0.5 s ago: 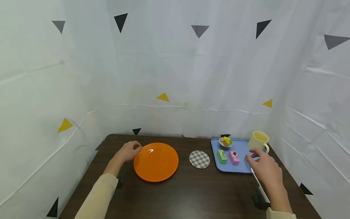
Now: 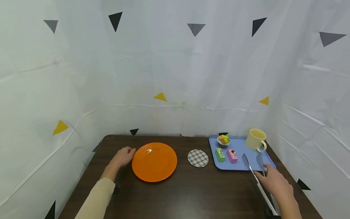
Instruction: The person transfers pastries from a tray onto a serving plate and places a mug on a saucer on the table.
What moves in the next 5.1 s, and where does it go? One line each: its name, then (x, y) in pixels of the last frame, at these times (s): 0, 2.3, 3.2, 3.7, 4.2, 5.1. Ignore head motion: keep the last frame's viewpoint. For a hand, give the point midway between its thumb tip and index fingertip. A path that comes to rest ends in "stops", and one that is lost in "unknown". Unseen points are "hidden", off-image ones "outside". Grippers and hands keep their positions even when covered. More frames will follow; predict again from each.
metal serving tongs: (263, 182) (265, 179) (252, 173) (241, 171) (239, 175) (240, 176)
right hand: (257, 168) (260, 179) (247, 169) (238, 169) (236, 171) (236, 172)

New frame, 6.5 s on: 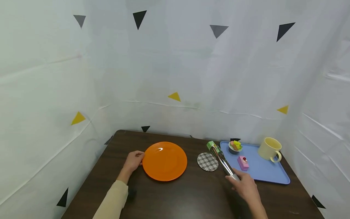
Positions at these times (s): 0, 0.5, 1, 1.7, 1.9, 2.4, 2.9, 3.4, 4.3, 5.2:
metal serving tongs: (230, 171) (209, 166) (196, 163) (185, 162) (182, 162) (180, 162) (180, 162) (181, 163) (190, 163) (213, 173)
green cake slice: (213, 147) (191, 145) (177, 144) (165, 145) (162, 145) (160, 146) stops
right hand: (228, 168) (208, 164) (196, 162) (183, 160) (181, 160) (178, 160) (177, 160) (179, 161) (188, 161) (211, 168)

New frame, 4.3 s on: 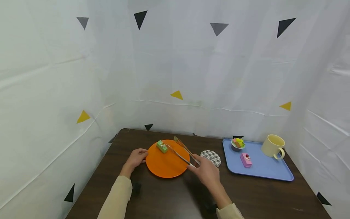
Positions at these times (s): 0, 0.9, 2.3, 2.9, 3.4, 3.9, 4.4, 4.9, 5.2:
metal serving tongs: (192, 161) (216, 170) (258, 180) (261, 182) (260, 184) (261, 184) (261, 184) (259, 183) (255, 182)
pink cake slice: (246, 160) (246, 160) (246, 160) (246, 160) (246, 159) (245, 159) (245, 159) (243, 157) (238, 155)
right hand: (190, 158) (213, 166) (253, 178) (258, 183) (257, 184) (257, 184) (258, 184) (255, 182) (251, 180)

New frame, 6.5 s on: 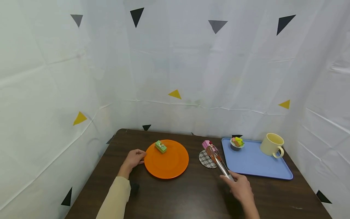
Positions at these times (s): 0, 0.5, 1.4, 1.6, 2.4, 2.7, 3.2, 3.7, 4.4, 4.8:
metal serving tongs: (225, 170) (214, 168) (200, 164) (197, 163) (191, 160) (190, 161) (191, 162) (191, 163) (191, 163) (196, 164)
pink cake slice: (208, 145) (197, 144) (181, 143) (178, 143) (173, 143) (172, 144) stops
right hand: (223, 169) (213, 167) (198, 161) (196, 160) (190, 158) (189, 158) (190, 159) (190, 160) (191, 161) (196, 162)

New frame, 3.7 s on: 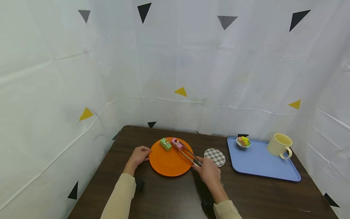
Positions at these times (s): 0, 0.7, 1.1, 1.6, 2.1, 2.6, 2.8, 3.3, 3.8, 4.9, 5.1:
metal serving tongs: (196, 161) (196, 161) (201, 162) (210, 166) (224, 171) (243, 175) (249, 174) (258, 170) (257, 167) (253, 160) (252, 159)
right hand: (195, 159) (196, 160) (201, 160) (211, 164) (225, 169) (243, 173) (249, 173) (257, 171) (256, 167) (250, 160) (250, 159)

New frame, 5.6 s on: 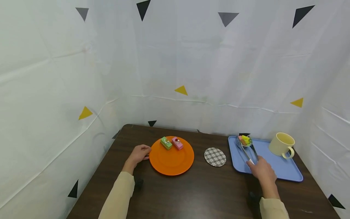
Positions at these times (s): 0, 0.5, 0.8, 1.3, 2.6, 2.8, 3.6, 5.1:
metal serving tongs: (254, 159) (256, 159) (256, 159) (251, 158) (225, 157) (219, 159) (203, 165) (189, 165)
colorful fruit tart: (245, 141) (247, 141) (246, 140) (240, 139) (208, 137) (201, 139) (184, 147) (173, 150)
right hand: (252, 158) (253, 157) (253, 157) (249, 155) (221, 154) (216, 155) (200, 161) (187, 162)

